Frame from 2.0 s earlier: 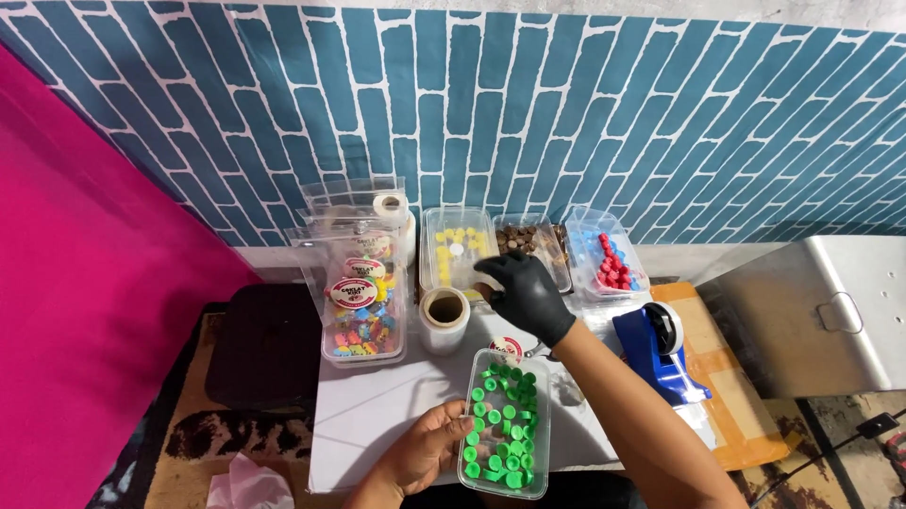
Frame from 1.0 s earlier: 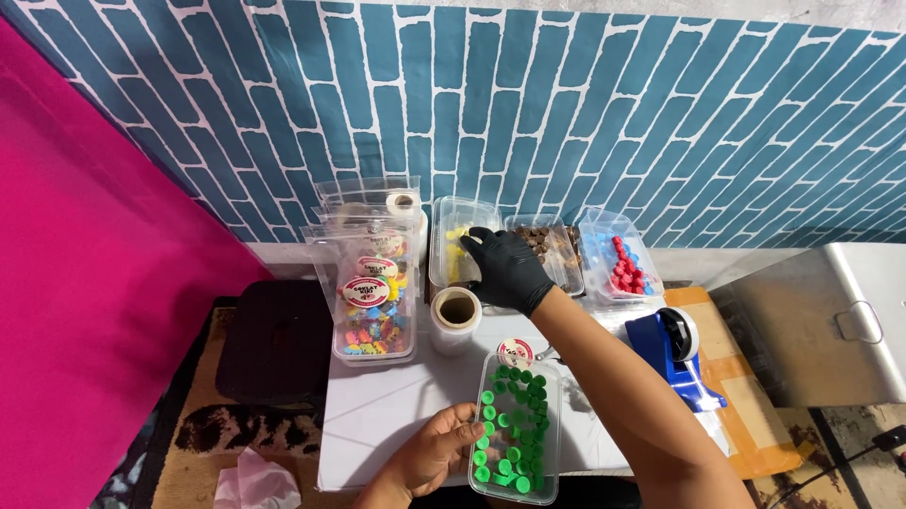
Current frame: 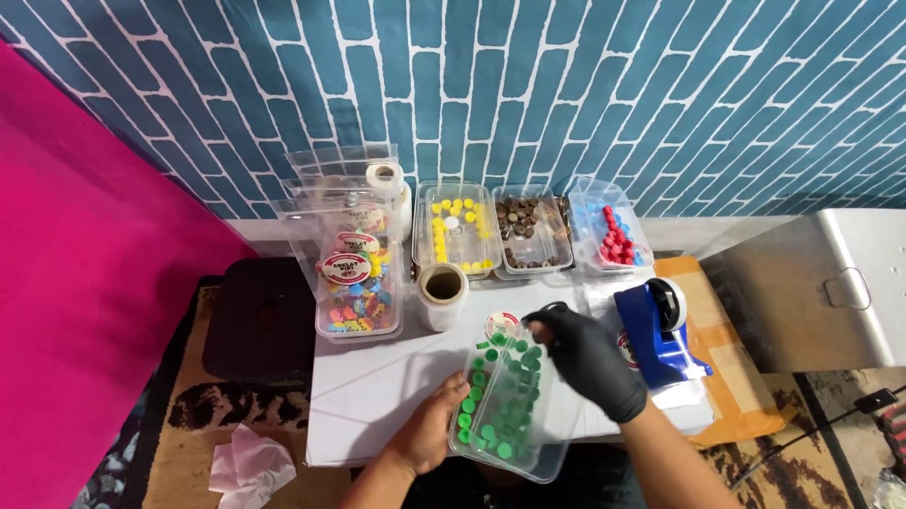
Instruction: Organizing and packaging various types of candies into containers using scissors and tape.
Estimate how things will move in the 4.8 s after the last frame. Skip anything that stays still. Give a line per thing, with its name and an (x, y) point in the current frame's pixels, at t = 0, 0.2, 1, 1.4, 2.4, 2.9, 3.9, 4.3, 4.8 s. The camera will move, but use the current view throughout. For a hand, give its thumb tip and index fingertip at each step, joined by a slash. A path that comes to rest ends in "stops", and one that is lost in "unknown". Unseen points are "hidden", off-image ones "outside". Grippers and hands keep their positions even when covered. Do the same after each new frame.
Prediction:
clear container of green candies: (498, 406) (504, 409) (502, 420) (500, 415) (482, 424) (497, 395) (479, 456) (463, 445) (445, 442)
plain clear plastic lid: (524, 410) (519, 410) (505, 416) (500, 410) (483, 421) (497, 391) (481, 453) (465, 443) (446, 439)
left hand: (467, 385)/(490, 368) (474, 386)/(503, 372) (468, 392)/(501, 379) (483, 400)/(492, 376) (447, 345)/(476, 362) (489, 404)/(483, 396) (454, 375)/(473, 402) (439, 371)/(454, 389) (429, 361)/(431, 389)
right hand: (539, 325)/(529, 322) (531, 332)/(523, 322) (501, 337)/(501, 339) (527, 344)/(526, 320) (501, 420)/(492, 407) (523, 404)/(504, 392) (518, 388)/(501, 404) (480, 476)/(466, 438) (470, 483)/(457, 458)

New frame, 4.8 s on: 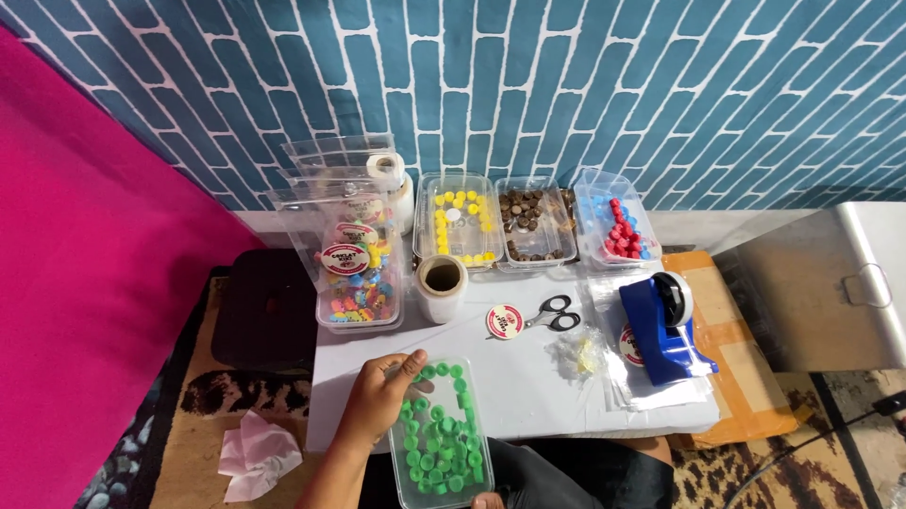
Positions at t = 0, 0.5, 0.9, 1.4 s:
clear container of green candies: (439, 434) (426, 417) (414, 416) (359, 404)
plain clear plastic lid: (439, 431) (426, 414) (414, 413) (359, 402)
left hand: (425, 354)/(428, 381) (415, 402)/(407, 368) (436, 456)/(410, 406) (335, 408)/(322, 408)
right hand: (461, 475)/(452, 450) (461, 454)/(439, 436) (452, 473)/(430, 455) (480, 454)/(468, 437)

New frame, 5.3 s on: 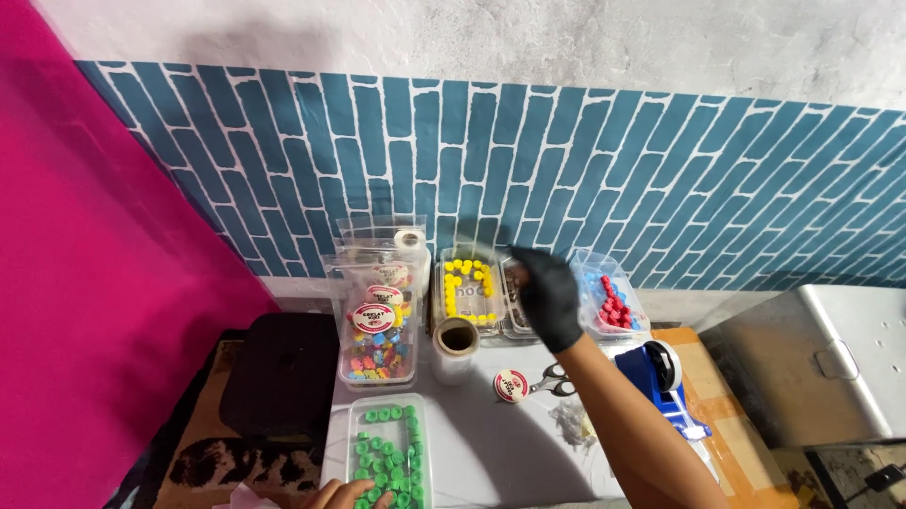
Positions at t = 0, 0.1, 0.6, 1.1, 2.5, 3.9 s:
clear container of brown chocolates: (517, 300) (517, 300) (517, 300) (546, 301) (512, 464) (501, 502)
clear lid with red sticker: (481, 252) (517, 259) (509, 464) (492, 463) (512, 461) (502, 502)
right hand: (520, 268)/(509, 254) (558, 273)/(556, 258) (547, 361)/(538, 340) (558, 346)/(547, 341) (548, 478)/(545, 450) outside/(511, 508)

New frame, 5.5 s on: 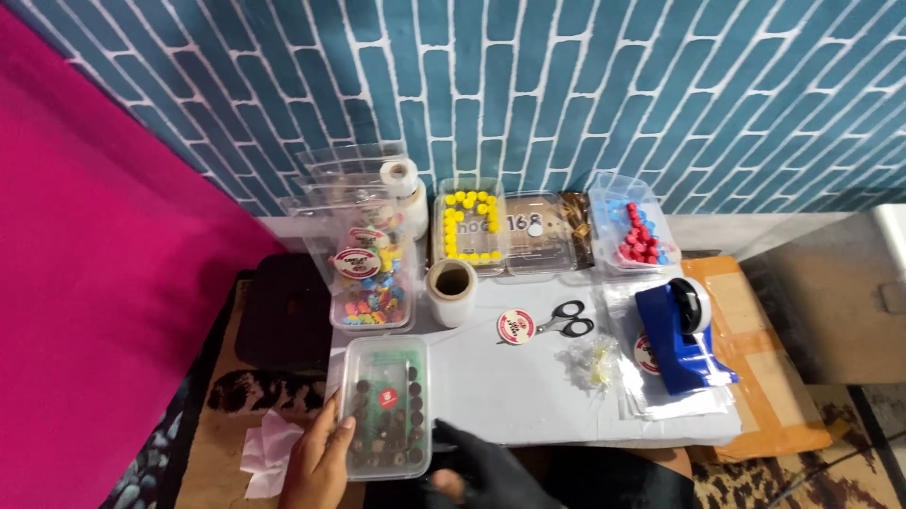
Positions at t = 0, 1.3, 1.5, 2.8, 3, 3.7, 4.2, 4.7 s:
clear container of brown chocolates: (385, 409) (366, 405) stops
clear lid with red sticker: (386, 404) (366, 400) stops
clear container of yellow candies: (471, 225) (549, 271) (539, 386) (519, 395) (521, 399) (527, 405) (532, 459) (549, 435)
clear lid with blue sticker: (537, 232) (537, 232) (537, 232) (567, 393) (540, 401) (529, 403) (532, 459) (550, 432)
left hand: (345, 420)/(338, 389) (496, 483)/(494, 467) (487, 414)/(513, 398) (484, 380)/(505, 366) (482, 382)/(507, 365) (503, 405)/(517, 371) (500, 377)/(491, 412) (530, 413)/(534, 396)
right hand: (436, 474)/(420, 424) (595, 333)/(577, 317) (578, 446)/(588, 415) (603, 338)/(588, 311) (564, 342)/(549, 324) (550, 340)/(547, 330) (545, 375)/(544, 403) (568, 439)/(565, 417)

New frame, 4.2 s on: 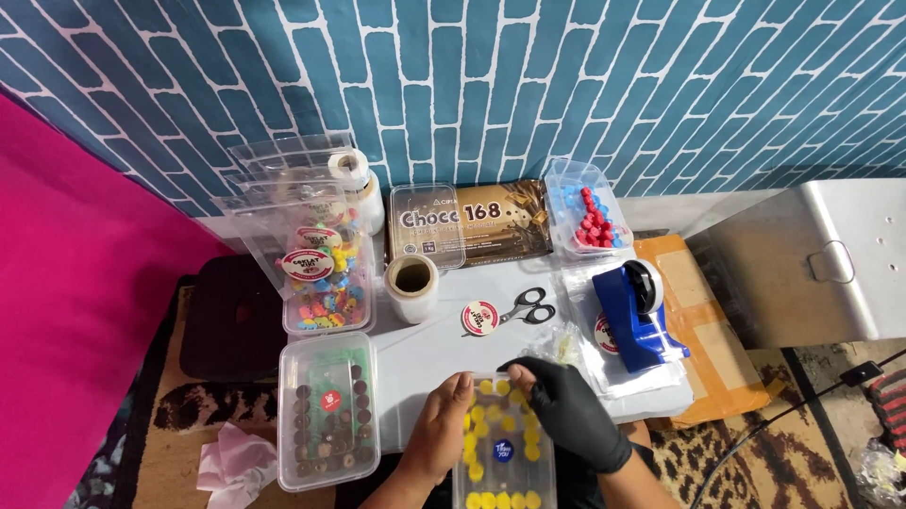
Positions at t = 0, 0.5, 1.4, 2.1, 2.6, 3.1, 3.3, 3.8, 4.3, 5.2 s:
clear container of yellow candies: (503, 452) (517, 426) (494, 371) (510, 212) stops
clear lid with blue sticker: (503, 451) (519, 422) (494, 367) (510, 207) stops
clear container of red candies: (587, 211) (587, 211) (587, 211) (587, 211) (587, 211) (587, 211) (587, 211) (586, 208) (579, 200) (498, 381)
plain clear plastic lid: (426, 226) (426, 226) (426, 226) (426, 226) (421, 223) (458, 233) (458, 408) (486, 419) (478, 413) (437, 415)
left hand: (467, 373)/(459, 409) (498, 407)/(501, 389) (497, 431)/(492, 387) (490, 488)/(491, 461) (483, 484)/(495, 473) unknown
right hand: (511, 367)/(512, 395) (536, 427)/(532, 404) (536, 393)/(532, 371) (529, 238)/(535, 236) (449, 265)/(434, 247) (525, 291)/(511, 268) (528, 449)/(514, 418) (571, 255)/(589, 241) (582, 263)/(583, 272) (483, 501)/(481, 454)

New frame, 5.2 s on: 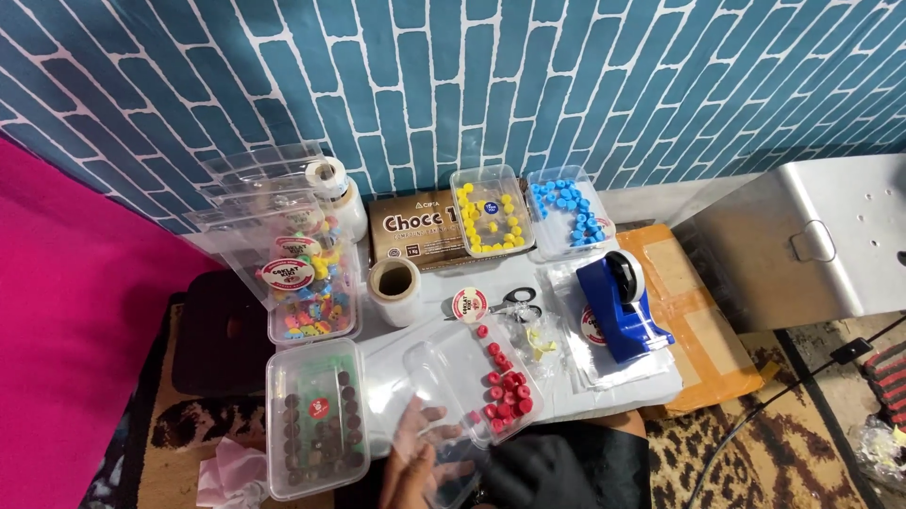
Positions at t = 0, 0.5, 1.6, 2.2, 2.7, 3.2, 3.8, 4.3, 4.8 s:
clear container of red candies: (478, 379) (493, 378) (488, 397) (488, 362) (490, 374) (505, 433) (488, 409) (504, 374) (499, 215)
plain clear plastic lid: (422, 417) (461, 385) (488, 395) (487, 360) (489, 371) (504, 431) (487, 406) (503, 371) (497, 211)
left hand: (429, 448)/(419, 398) (470, 445)/(434, 396) (459, 417)/(443, 378) (460, 370)/(444, 338) (461, 360)/(475, 359) (478, 371)/(489, 389) (442, 357)/(468, 355) (489, 394)/(472, 431) (498, 417)/(497, 401)
right hand: (470, 499)/(466, 453) (549, 407)/(577, 369) (514, 440)/(524, 407) (513, 391)/(512, 358) (525, 379)/(510, 382) (556, 372)/(530, 374) (515, 413)/(504, 414) (530, 400)/(528, 374) (526, 229)/(527, 222)

